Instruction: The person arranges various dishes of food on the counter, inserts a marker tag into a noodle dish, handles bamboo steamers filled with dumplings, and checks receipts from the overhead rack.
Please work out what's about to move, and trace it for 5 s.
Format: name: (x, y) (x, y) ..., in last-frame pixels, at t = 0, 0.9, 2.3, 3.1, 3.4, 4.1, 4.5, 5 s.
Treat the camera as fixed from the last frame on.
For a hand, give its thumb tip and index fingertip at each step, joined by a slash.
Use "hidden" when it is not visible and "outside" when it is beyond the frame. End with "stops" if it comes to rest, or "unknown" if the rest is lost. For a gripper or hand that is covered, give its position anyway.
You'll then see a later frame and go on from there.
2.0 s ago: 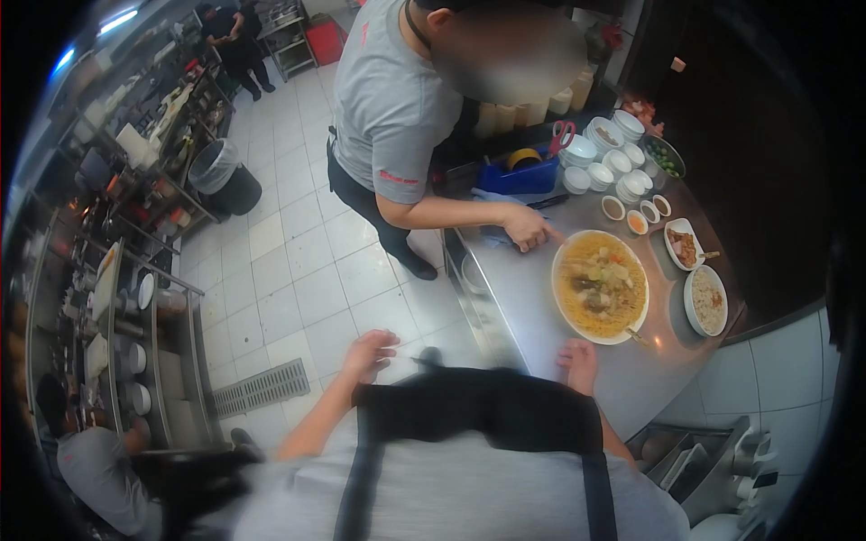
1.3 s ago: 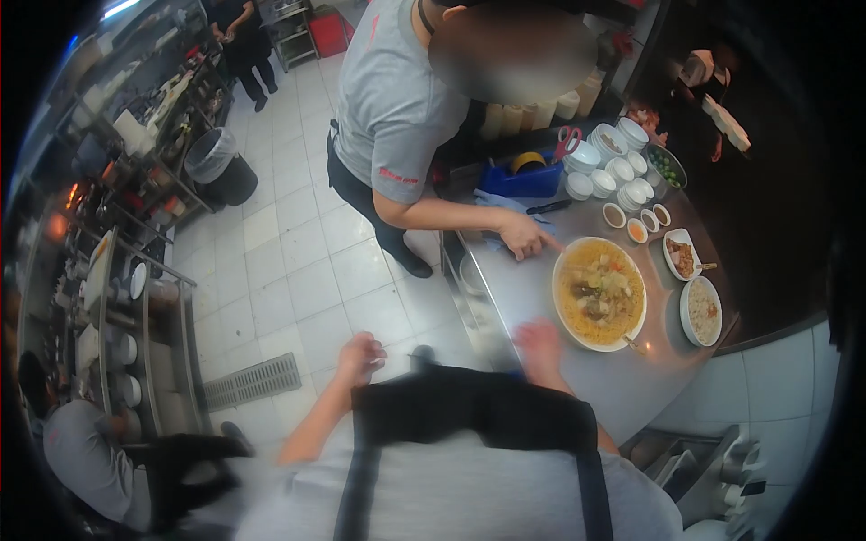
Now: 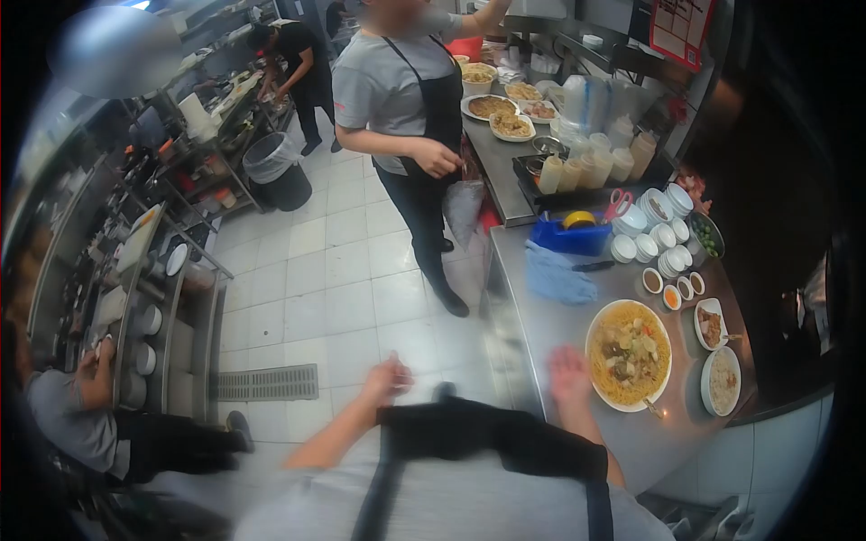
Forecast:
large white bowl of noodle soup: (628, 354) (628, 354) (658, 356) (658, 345) (656, 331) stops
left hand: (392, 352)/(399, 373) (402, 349)/(401, 367) (409, 314)/(410, 332) (351, 224)/(348, 237) (378, 188)/(377, 196) (381, 124)/(383, 125) (409, 111)/(407, 114) (436, 95)/(436, 98)
right hand: (582, 355)/(574, 347) (596, 393)/(594, 383) (649, 398)/(641, 389) (657, 369)/(657, 352) (672, 244)/(673, 241) (522, 51)/(529, 49) (516, 48)/(525, 47) (534, 85)/(538, 90)

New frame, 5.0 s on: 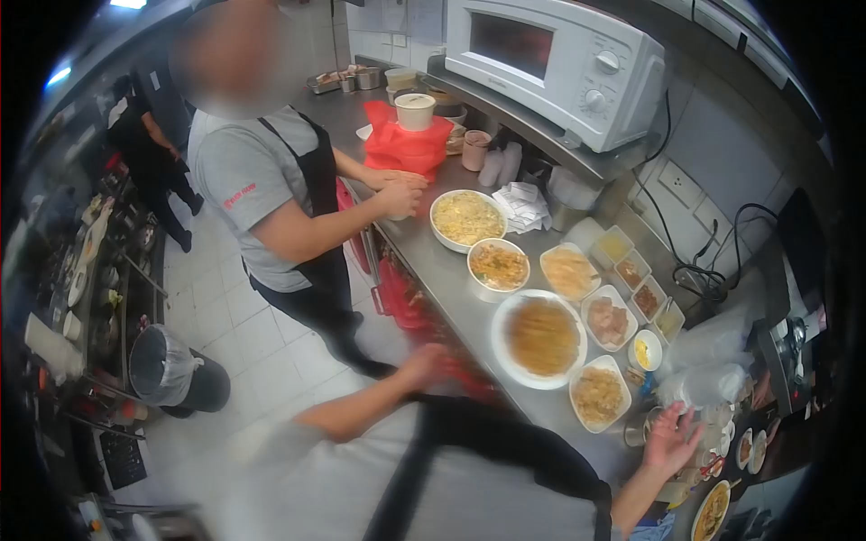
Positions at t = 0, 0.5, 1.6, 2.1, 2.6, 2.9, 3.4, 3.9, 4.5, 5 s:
left hand: (444, 345)/(445, 352) (415, 350)/(418, 343) (391, 324)/(388, 343) (470, 387)/(474, 387) (541, 289)/(546, 279) (517, 176)/(519, 171) (520, 198)/(521, 171) (472, 242)/(486, 210) (466, 309)/(476, 271) (461, 308)/(468, 268)
right hand: (702, 423)/(691, 404) (669, 470)/(664, 450) unknown

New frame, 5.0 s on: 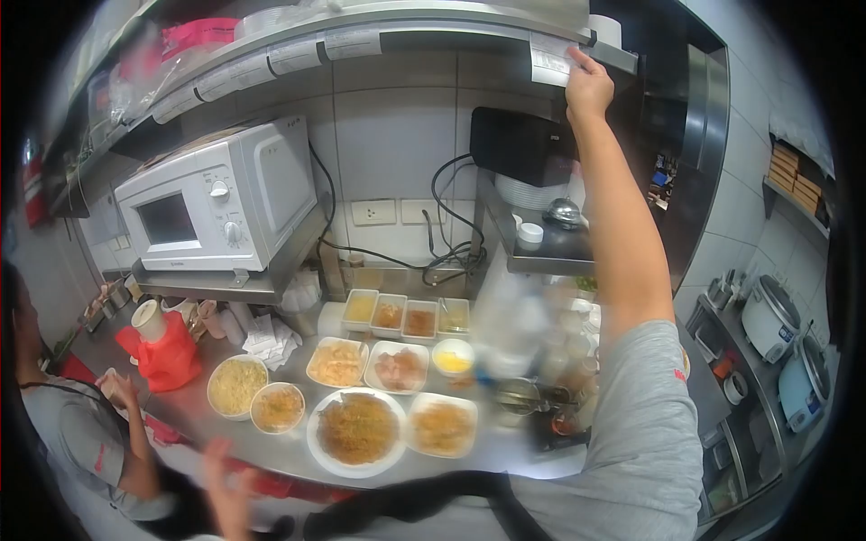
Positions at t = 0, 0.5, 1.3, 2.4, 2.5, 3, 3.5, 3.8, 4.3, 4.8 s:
white paper receipt: (353, 45) hidden hidden (345, 46) (353, 45) hidden hidden hidden (473, 41) (473, 41)
bamboo steamer of dumplings: hidden (168, 382) (168, 382) (168, 382) (168, 382) (168, 382) (171, 382) (172, 387) (156, 411) (158, 419)
bamboo steamer of dumplings: hidden hidden (182, 401) (182, 401) (182, 401) (182, 401) (185, 402) (186, 407) (169, 423) (183, 440)
round white plate: hidden (188, 407) (188, 407) (188, 407) (188, 407) (188, 407) (191, 409) (192, 414) (181, 429) (195, 445)
left hand: (249, 475)/(228, 445) (270, 432)/(240, 396) (367, 479)/(340, 429) (349, 499)/(342, 464) (344, 503)/(333, 471) (294, 467)/(295, 456) (173, 419)/(177, 424) (174, 422)/(175, 431) (154, 437)/(154, 439) (146, 444)/(145, 444)
right hand: (573, 65)/(569, 50) (486, 186)/(473, 183) (605, 297)/(608, 241) (378, 46)/(342, 34) (385, 48)/(365, 31) (463, 68)/(435, 34) (441, 321)/(431, 212) (339, 286)/(340, 207) (388, 318)/(368, 281) (329, 427)/(319, 402)

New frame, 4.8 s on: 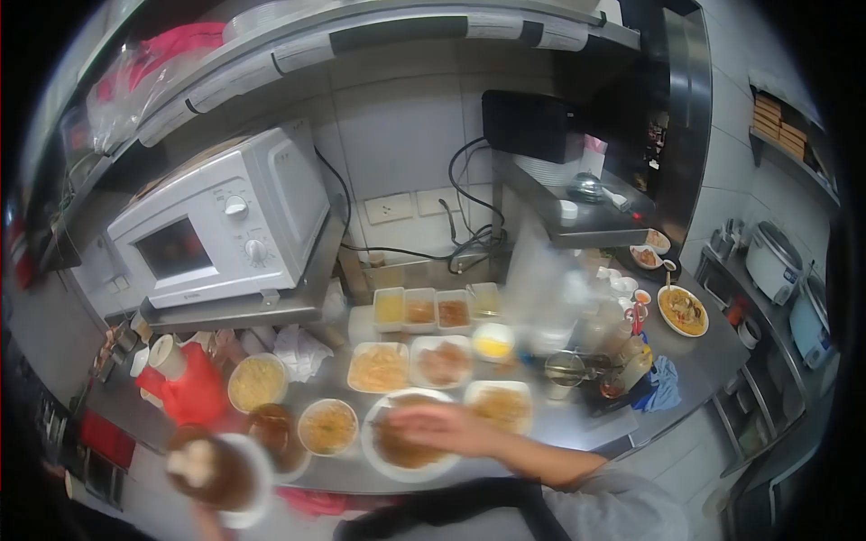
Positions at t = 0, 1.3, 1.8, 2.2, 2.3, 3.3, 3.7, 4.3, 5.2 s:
bamboo steamer of dumplings: (200, 465) (643, 414) (613, 413) (599, 413) (599, 413) (597, 415) (590, 420) (649, 385) (714, 363)
bamboo steamer of dumplings: (233, 481) (608, 442) (590, 438) (586, 444) (585, 446) (576, 462) (566, 468) (616, 433) (693, 388)
round white plate: (246, 484) (598, 445) (580, 444) (578, 466) (570, 470) (568, 476) (557, 482) (600, 451) (686, 400)
left hand: (194, 496)/(192, 495) (605, 426)/(602, 405) (589, 474)/(567, 406) (574, 463)/(555, 405) (567, 461)/(554, 409) (570, 468)/(548, 411) (564, 474)/(539, 416) (623, 434)/(606, 377) (712, 386)/(696, 357)
right hand: (410, 439)/(394, 416) (682, 406)/(662, 398) (652, 380)/(630, 374) (642, 404)/(618, 403) (647, 402)/(620, 401) (650, 402)/(621, 396) (653, 401)/(622, 396) (701, 375)/(668, 371) (735, 356)/(721, 357)

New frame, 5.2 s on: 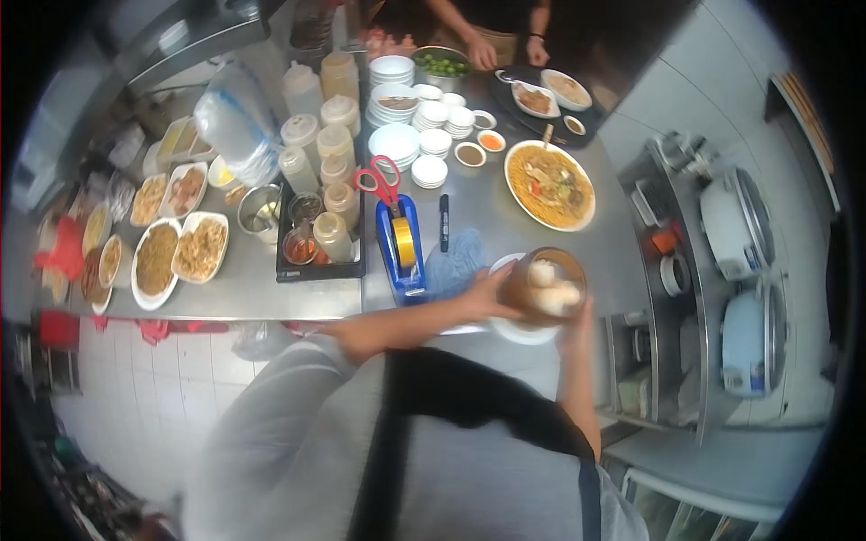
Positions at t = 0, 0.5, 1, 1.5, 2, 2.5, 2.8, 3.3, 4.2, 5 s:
bamboo steamer of dumplings: (551, 285) (532, 248) (533, 247) (533, 247) (533, 247) (533, 247) (533, 247) (540, 253) (521, 186) (536, 248)
bamboo steamer of dumplings: (518, 300) (502, 263) (511, 265) stops
round white plate: (511, 308) (499, 275) stops
clear squeeze bottle of oil: (299, 170) (299, 170) (299, 170) (299, 170) (286, 149) (576, 166) (593, 217) (607, 228) (588, 249) (623, 241)
left hand: (516, 321)/(514, 260) (497, 287)/(491, 234) (341, 347)/(347, 333) (295, 344)/(302, 327) (235, 350)/(238, 335) (277, 352)/(281, 328) (402, 339)/(409, 315) (516, 269)/(494, 248) (494, 183)/(478, 178) (513, 243)/(498, 233)
right hand: (592, 298)/(572, 283) (602, 261)/(597, 254) (400, 307)/(425, 259) (382, 217)/(391, 200) (277, 162)/(280, 131) (557, 196)/(563, 145) (597, 225)/(576, 203) (611, 237)/(595, 221) (595, 254)/(581, 235) (621, 255)/(623, 223)

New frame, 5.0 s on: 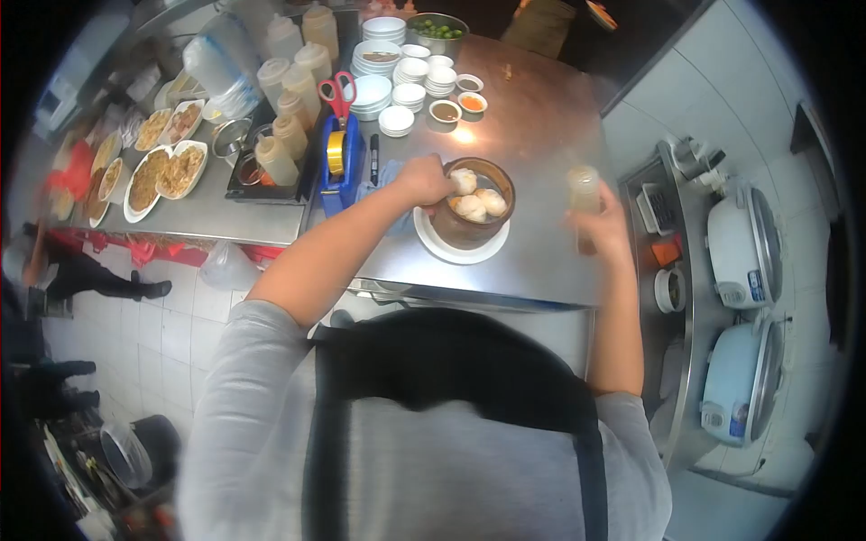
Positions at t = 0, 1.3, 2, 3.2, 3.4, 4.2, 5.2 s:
bamboo steamer of dumplings: (474, 195) (487, 207) (524, 160) (554, 102) (554, 102) (554, 102) hidden
bamboo steamer of dumplings: (463, 234) (456, 217) (501, 175) (539, 119) (539, 119) (539, 119) hidden
round white plate: (460, 246) (447, 226) (488, 187) (532, 127) (532, 127) (532, 127) hidden
left hand: (449, 186)/(437, 177) (438, 241)/(440, 235) (499, 188)/(482, 177) (228, 355)/(228, 337) (201, 338)/(199, 321) (165, 260)/(168, 261) (152, 259)/(156, 259)
right hand: (572, 214)/(581, 181) (477, 29)/(477, 22) (525, 83)/(524, 88) (393, 154)/(394, 143) (389, 125)/(392, 118) (200, 247)/(186, 231) (215, 244)/(200, 227)

